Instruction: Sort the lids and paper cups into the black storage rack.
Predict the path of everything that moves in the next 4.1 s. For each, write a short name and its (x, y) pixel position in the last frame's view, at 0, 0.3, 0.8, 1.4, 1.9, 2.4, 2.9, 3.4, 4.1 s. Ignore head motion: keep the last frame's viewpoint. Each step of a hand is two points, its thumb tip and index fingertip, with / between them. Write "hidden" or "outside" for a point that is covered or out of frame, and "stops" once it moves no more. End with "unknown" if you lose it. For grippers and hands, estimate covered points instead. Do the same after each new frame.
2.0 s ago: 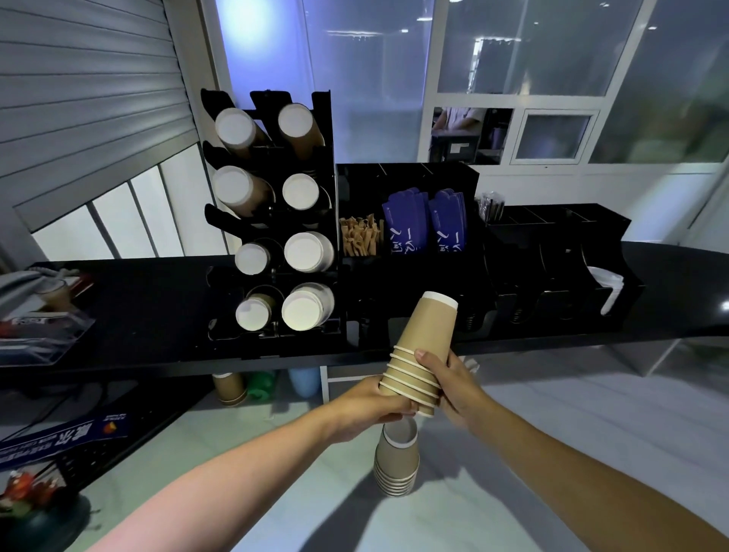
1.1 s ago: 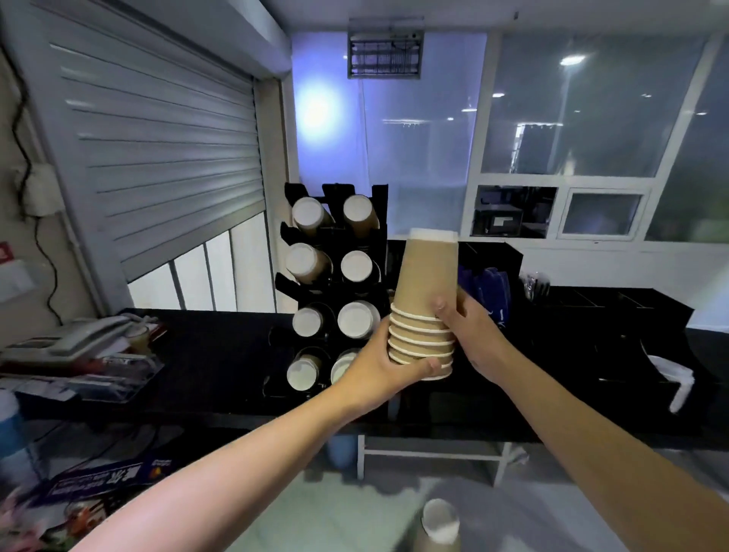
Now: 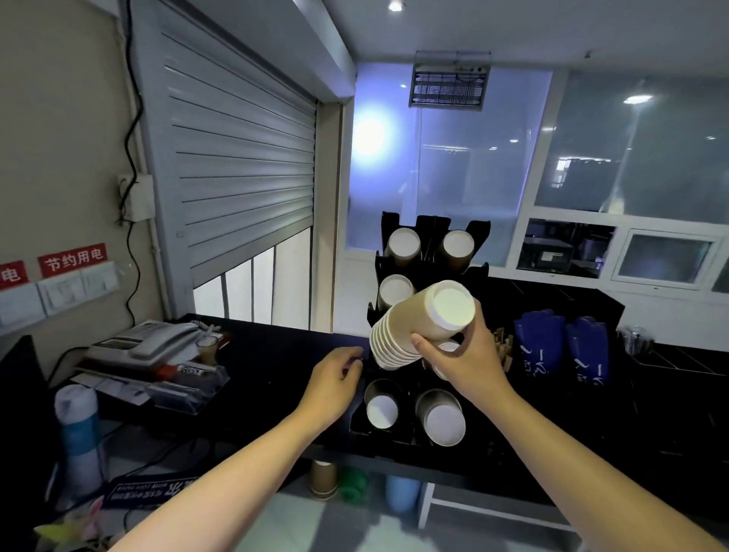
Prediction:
stack of brown paper cups: (421, 323) (401, 340) (397, 347) (388, 348) stops
stack of brown paper cups: outside outside outside outside outside outside outside (434, 481) (387, 406)
left hand: (357, 362)/(363, 351) (362, 361)/(368, 357) (360, 362)/(366, 356) (360, 362)/(368, 359) (424, 410)/(422, 405) outside outside (365, 465)/(374, 446) (357, 420)/(356, 412)
right hand: (413, 343)/(444, 298) (389, 362)/(410, 313) (392, 368)/(403, 322) (382, 365)/(388, 330) (470, 400)/(470, 384) outside outside (432, 500)/(440, 414) (384, 435)/(399, 383)

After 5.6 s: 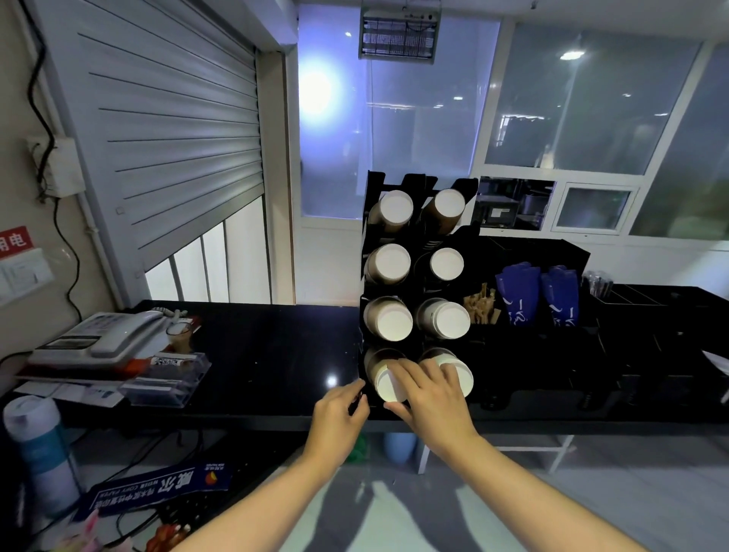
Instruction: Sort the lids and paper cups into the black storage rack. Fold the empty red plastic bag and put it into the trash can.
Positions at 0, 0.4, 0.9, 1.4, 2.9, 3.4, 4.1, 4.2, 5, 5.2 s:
left hand: (362, 399)/(361, 379) (368, 394)/(361, 375) (363, 395)/(356, 379) (364, 394)/(362, 377) (599, 516)/(579, 504) outside outside outside outside outside
right hand: (389, 403)/(397, 365) (437, 389)/(445, 369) (480, 407)/(485, 391) (482, 404)/(478, 404) (695, 540)/(680, 514) outside unknown

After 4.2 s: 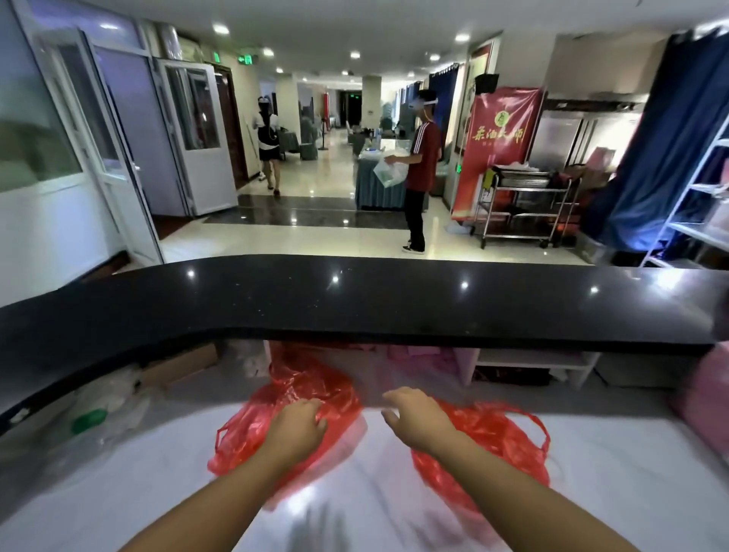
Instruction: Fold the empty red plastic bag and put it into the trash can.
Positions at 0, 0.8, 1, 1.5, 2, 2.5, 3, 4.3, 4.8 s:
red plastic bag: (285, 412) (281, 414) (307, 419) (291, 424) (292, 435) (311, 434) (332, 424) (218, 437) (240, 463)
left hand: (322, 417)/(322, 412) (313, 398)/(316, 399) (310, 380)/(316, 382) (215, 414)/(213, 417) (259, 467)/(264, 468) (289, 520)/(286, 519) (350, 478)/(344, 479) (106, 524)/(109, 517) (130, 544)/(139, 536)
right hand: (385, 408)/(385, 392) (377, 373)/(375, 364) (341, 384)/(331, 353) (302, 413)/(307, 418) (288, 453)/(280, 449) (346, 398)/(357, 375) (375, 396)/(389, 386) (339, 437)/(334, 438) (350, 455)/(356, 468)

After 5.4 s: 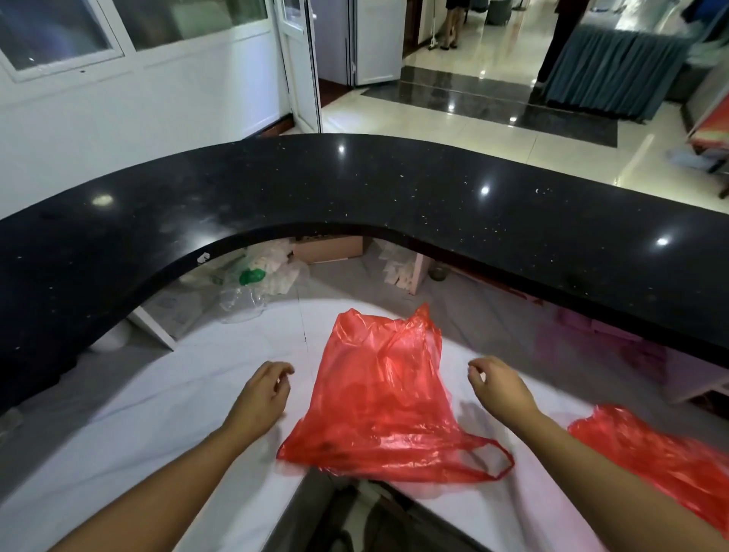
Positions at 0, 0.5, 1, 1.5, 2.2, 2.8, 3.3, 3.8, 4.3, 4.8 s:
red plastic bag: (382, 401) (382, 397) (410, 401) (414, 406) (382, 387) (387, 385) (386, 397) (380, 372) (382, 370) (368, 357)
left hand: (286, 378)/(294, 372) (335, 310)/(356, 306) (366, 310)/(375, 303) (371, 333)/(375, 331) (313, 307)/(321, 308) (370, 369)/(374, 342) (365, 396)/(361, 367) (367, 431)/(371, 398) (326, 402)/(308, 389) (329, 422)/(342, 396)
right hand: (473, 370)/(471, 377) (428, 315)/(424, 293) (467, 324)/(467, 297) (474, 331)/(471, 305) (477, 345)/(483, 325) (390, 361)/(397, 332) (415, 385)/(417, 363) (428, 412)/(459, 401) (413, 385)/(424, 368) (360, 385)/(373, 359)

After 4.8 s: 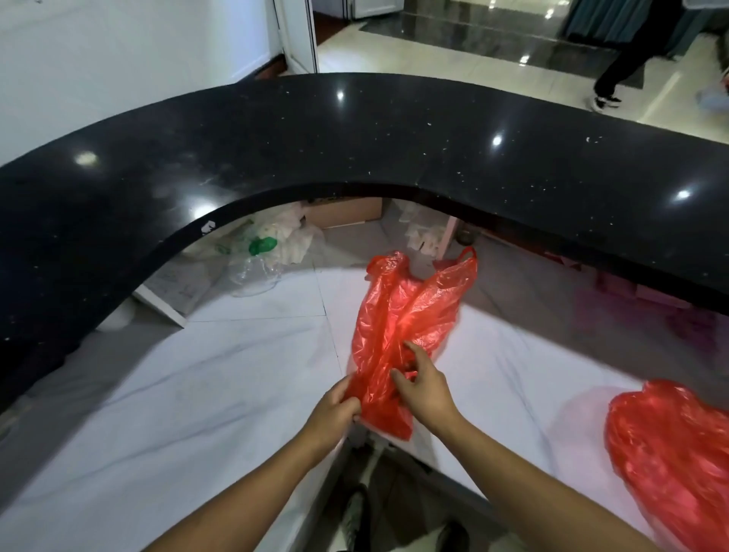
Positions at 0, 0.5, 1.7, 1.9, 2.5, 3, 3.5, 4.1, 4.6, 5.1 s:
red plastic bag: (399, 336) (390, 333) (371, 366) (384, 378) (382, 377) (385, 379) (419, 367) (442, 396) (452, 380) (456, 384)
left hand: (362, 407)/(373, 378) (365, 395)/(367, 372) (307, 392)/(318, 396) (311, 390)/(316, 397) (340, 396)/(331, 365) (344, 397)/(336, 363) (383, 413)/(379, 386) (390, 457)/(410, 410) (419, 390)/(412, 377) (441, 400)/(438, 362)
right hand: (393, 367)/(405, 338) (385, 355)/(394, 331) (346, 392)/(340, 360) (358, 394)/(353, 360) (362, 389)/(355, 357) (420, 365)/(418, 336) (429, 463)/(417, 400) (461, 442)/(447, 419) (481, 382)/(479, 397) (467, 388)/(478, 359)

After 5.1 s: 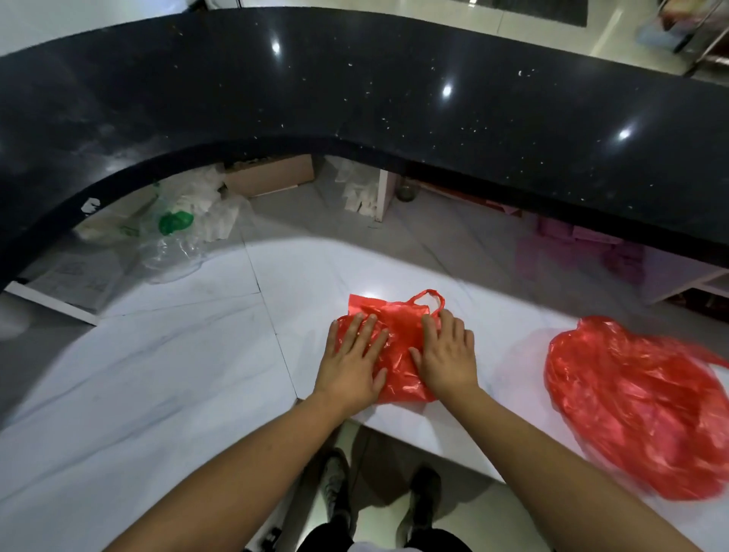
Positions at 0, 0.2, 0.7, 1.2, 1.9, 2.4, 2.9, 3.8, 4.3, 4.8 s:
red plastic bag: (393, 348) (390, 346) (387, 348) (392, 355) (426, 359) stops
red plastic bag: (638, 404) (638, 404) (638, 404) (638, 404) (648, 391) (662, 385) (665, 407) (578, 346) (601, 362) (611, 330)
left hand: (385, 365)/(382, 327) (385, 367)/(376, 327) (382, 370)/(375, 330) (417, 351)/(409, 330) (562, 370)/(549, 370) (627, 353)/(629, 356) (639, 400)/(645, 418) (507, 347)/(507, 337) (532, 347)/(545, 329) (544, 304)/(558, 298)
right hand: (413, 349)/(422, 319) (393, 351)/(398, 319) (392, 354)/(400, 320) (473, 347)/(473, 331) (692, 370)/(688, 349) outside outside (679, 427)/(667, 401) (671, 462)/(662, 438) outside

